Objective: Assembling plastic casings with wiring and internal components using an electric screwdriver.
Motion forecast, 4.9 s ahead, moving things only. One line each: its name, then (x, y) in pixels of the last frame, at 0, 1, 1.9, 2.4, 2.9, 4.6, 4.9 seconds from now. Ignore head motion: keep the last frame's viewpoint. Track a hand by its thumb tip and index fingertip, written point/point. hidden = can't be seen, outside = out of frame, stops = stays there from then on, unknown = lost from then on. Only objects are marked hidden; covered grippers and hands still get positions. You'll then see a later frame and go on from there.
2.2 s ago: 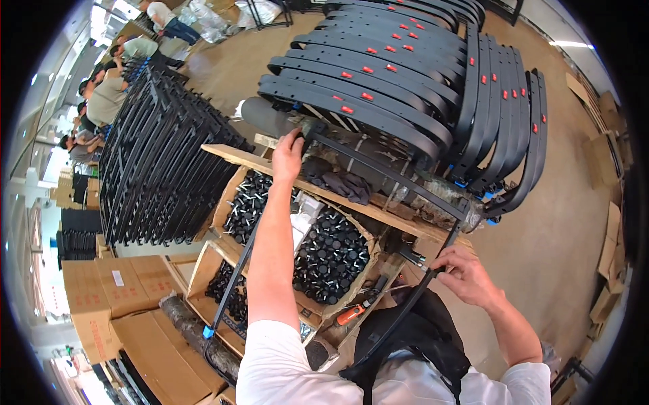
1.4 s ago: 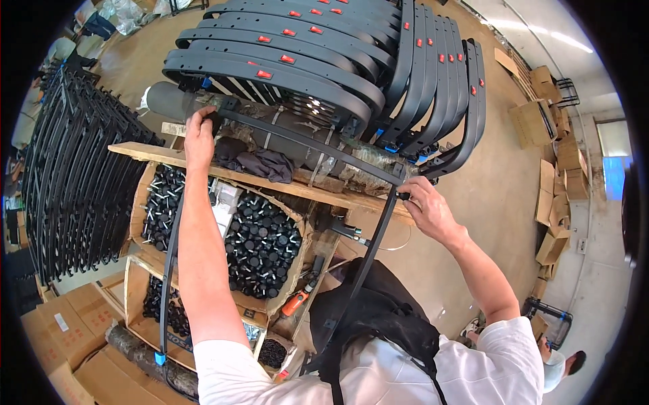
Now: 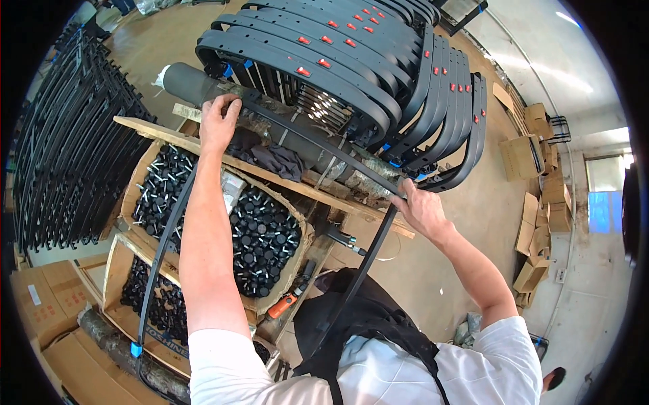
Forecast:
black metal tube frame with blue clips: (319, 142) (321, 148) (186, 206) (180, 212) (180, 217) (180, 218) (175, 223)
black threaded knob: (227, 105) (229, 111) (245, 102) (245, 97) (241, 100) (232, 102) (241, 102)
left hand: (236, 105)/(234, 98) (235, 108)/(230, 100) (247, 101)/(232, 97) (253, 99)/(238, 95) (251, 98)/(236, 103) (253, 100)/(237, 102) (248, 105)/(232, 106)
right hand: (394, 201)/(408, 191) (411, 210)/(413, 198) (400, 203)/(409, 191) stops

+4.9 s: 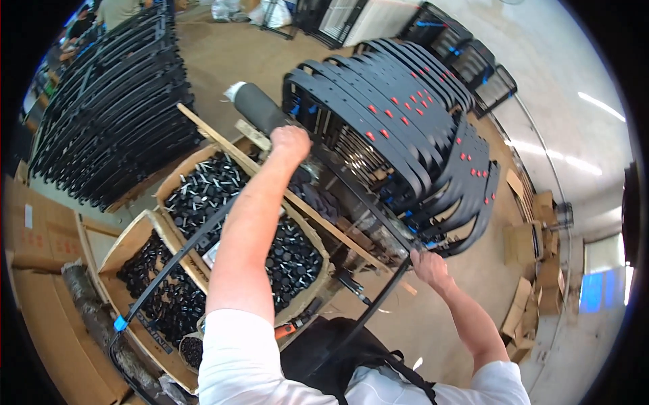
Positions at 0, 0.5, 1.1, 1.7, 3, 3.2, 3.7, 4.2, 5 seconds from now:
black metal tube frame with blue clips: (208, 225) (200, 230) (203, 233) (220, 216) (221, 233) (228, 225) (213, 230) (194, 226) (192, 230)
black threaded knob: (299, 142) (293, 138) (297, 142) (284, 153) hidden hidden hidden hidden hidden
black threaded knob: hidden hidden hidden hidden hidden (185, 193) (213, 299) (257, 361) (268, 359)
left hand: (306, 147)/(290, 142) (295, 142)/(293, 134) (313, 142)/(292, 142) (200, 236)/(188, 230) (182, 206)/(182, 202) (179, 206)/(178, 200) (199, 290)/(214, 290) (244, 360)/(257, 352) (274, 353)/(270, 346)
right hand: (408, 259)/(420, 261) (406, 276)/(425, 275) (413, 258)/(424, 263) (347, 187)/(354, 182) (300, 142)/(308, 133) (300, 143)/(308, 133) (300, 144)/(308, 130) (295, 137)/(297, 123) (297, 133)/(300, 123)

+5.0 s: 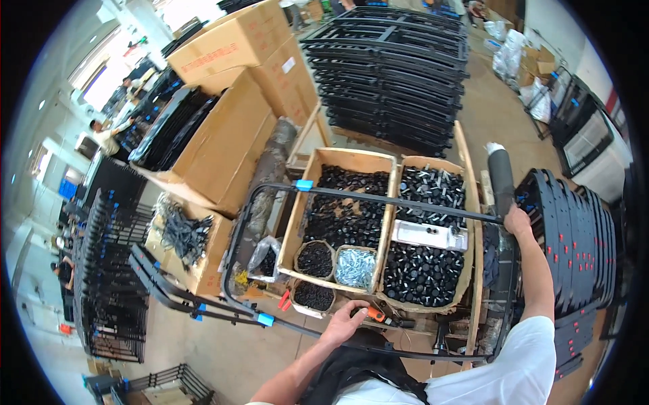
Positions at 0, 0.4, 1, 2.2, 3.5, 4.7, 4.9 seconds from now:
black metal tube frame with blue clips: (398, 201) (407, 201) (406, 202) (383, 201) stops
black threaded knob: (357, 311) (356, 310) (361, 306) (349, 326) (368, 344) (381, 347) (383, 346)
left hand: (368, 311)/(369, 307) (362, 312)/(361, 304) (368, 309)/(359, 291) (352, 330)/(353, 317) (367, 357)/(374, 349) (380, 352)/(383, 345) (382, 352)/(385, 345)
right hand: (511, 215)/(517, 211) (513, 215)/(520, 210) (508, 211)/(512, 210) (404, 198)/(407, 194) (401, 192)/(408, 189) (404, 190)/(412, 180) (407, 191)/(422, 184)

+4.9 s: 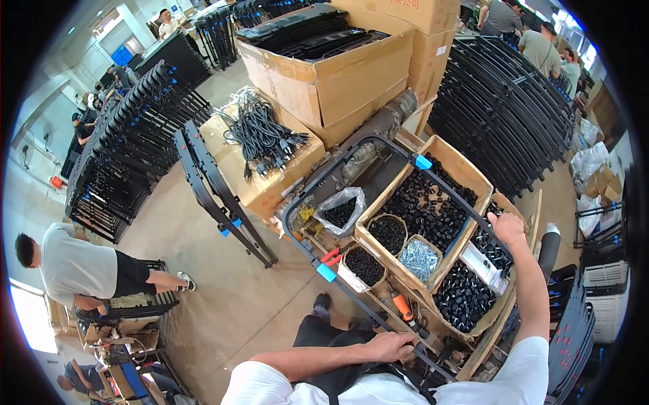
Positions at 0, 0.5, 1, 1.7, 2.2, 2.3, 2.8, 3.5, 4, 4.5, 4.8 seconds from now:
left hand: (411, 350)/(413, 344) (410, 350)/(405, 342) (409, 355)/(414, 344) (408, 353)/(415, 339) (406, 357)/(412, 342) (407, 356)/(414, 340) (404, 356)/(413, 341) (399, 348)/(408, 340) (397, 344)/(404, 339) (408, 345)/(409, 340) (407, 347)/(411, 341)
right hand: (492, 219)/(503, 221) (493, 218)/(502, 214) (493, 232)/(504, 228) (501, 220)/(501, 217) (502, 228)/(503, 228) (502, 225)/(502, 224) (495, 232)/(497, 226) (489, 228)/(500, 225) (406, 353)/(418, 347) (414, 344)/(425, 353) (410, 348)/(427, 350)

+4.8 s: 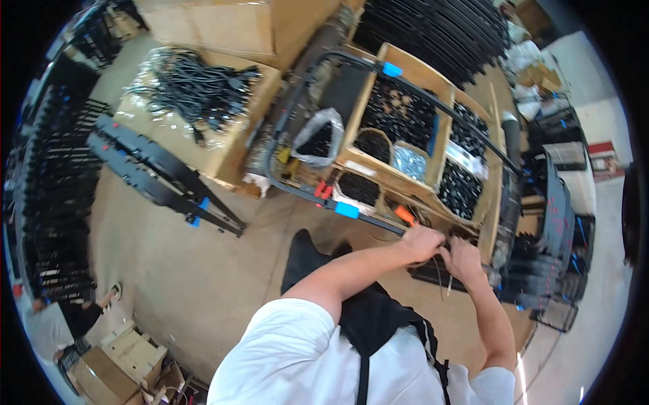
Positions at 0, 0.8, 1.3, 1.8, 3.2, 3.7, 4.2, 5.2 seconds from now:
black threaded knob: (445, 246) (444, 247) (455, 258) (445, 245) (439, 234) hidden hidden hidden
black power cord: hidden (181, 113) (130, 68) (327, 170) (365, 184) (384, 188) (360, 220) (356, 301)
left hand: (435, 251)/(436, 245) (180, 104)/(176, 108) (141, 60)/(150, 65) (335, 184)/(332, 186) (360, 214)/(351, 202) (362, 216)/(358, 229) (330, 250)/(324, 260) (317, 245)/(351, 248)
right hand: (441, 250)/(455, 247) (439, 250)/(454, 246) (447, 272)/(458, 258) (444, 257)/(448, 252) (435, 240)/(443, 240) (430, 147)/(417, 151) (452, 114)/(441, 122) (361, 311)/(352, 312)

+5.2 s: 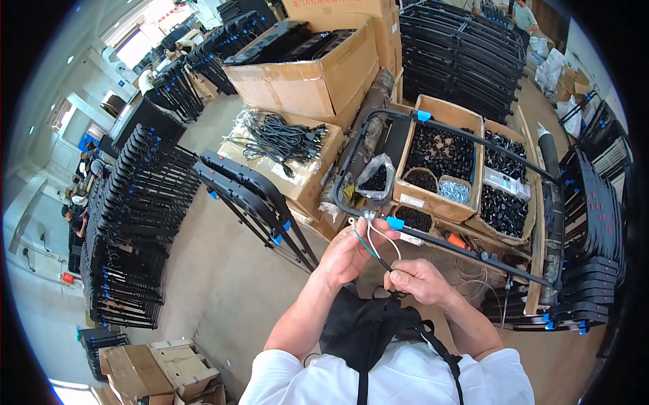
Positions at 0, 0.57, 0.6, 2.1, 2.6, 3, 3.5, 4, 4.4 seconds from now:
black power cord: (389, 269) (357, 253) (356, 253) (351, 248) (357, 240) (359, 235) (343, 251) (348, 235) (362, 211)
left hand: (359, 219)/(384, 226) (350, 230)/(356, 235) (351, 229)/(356, 233) (344, 239)/(346, 240) (356, 240)/(363, 248) (359, 238)/(366, 244) (339, 263)/(343, 267) (337, 256)/(342, 261) (354, 231)/(360, 235)
right hand: (392, 275)/(389, 288) (362, 265)/(362, 266) (362, 263)/(361, 264) (355, 250)/(352, 256) (366, 215)/(377, 221) (361, 216)/(370, 222) (359, 209)/(362, 217) (371, 176)/(369, 183) (370, 179)/(373, 189)

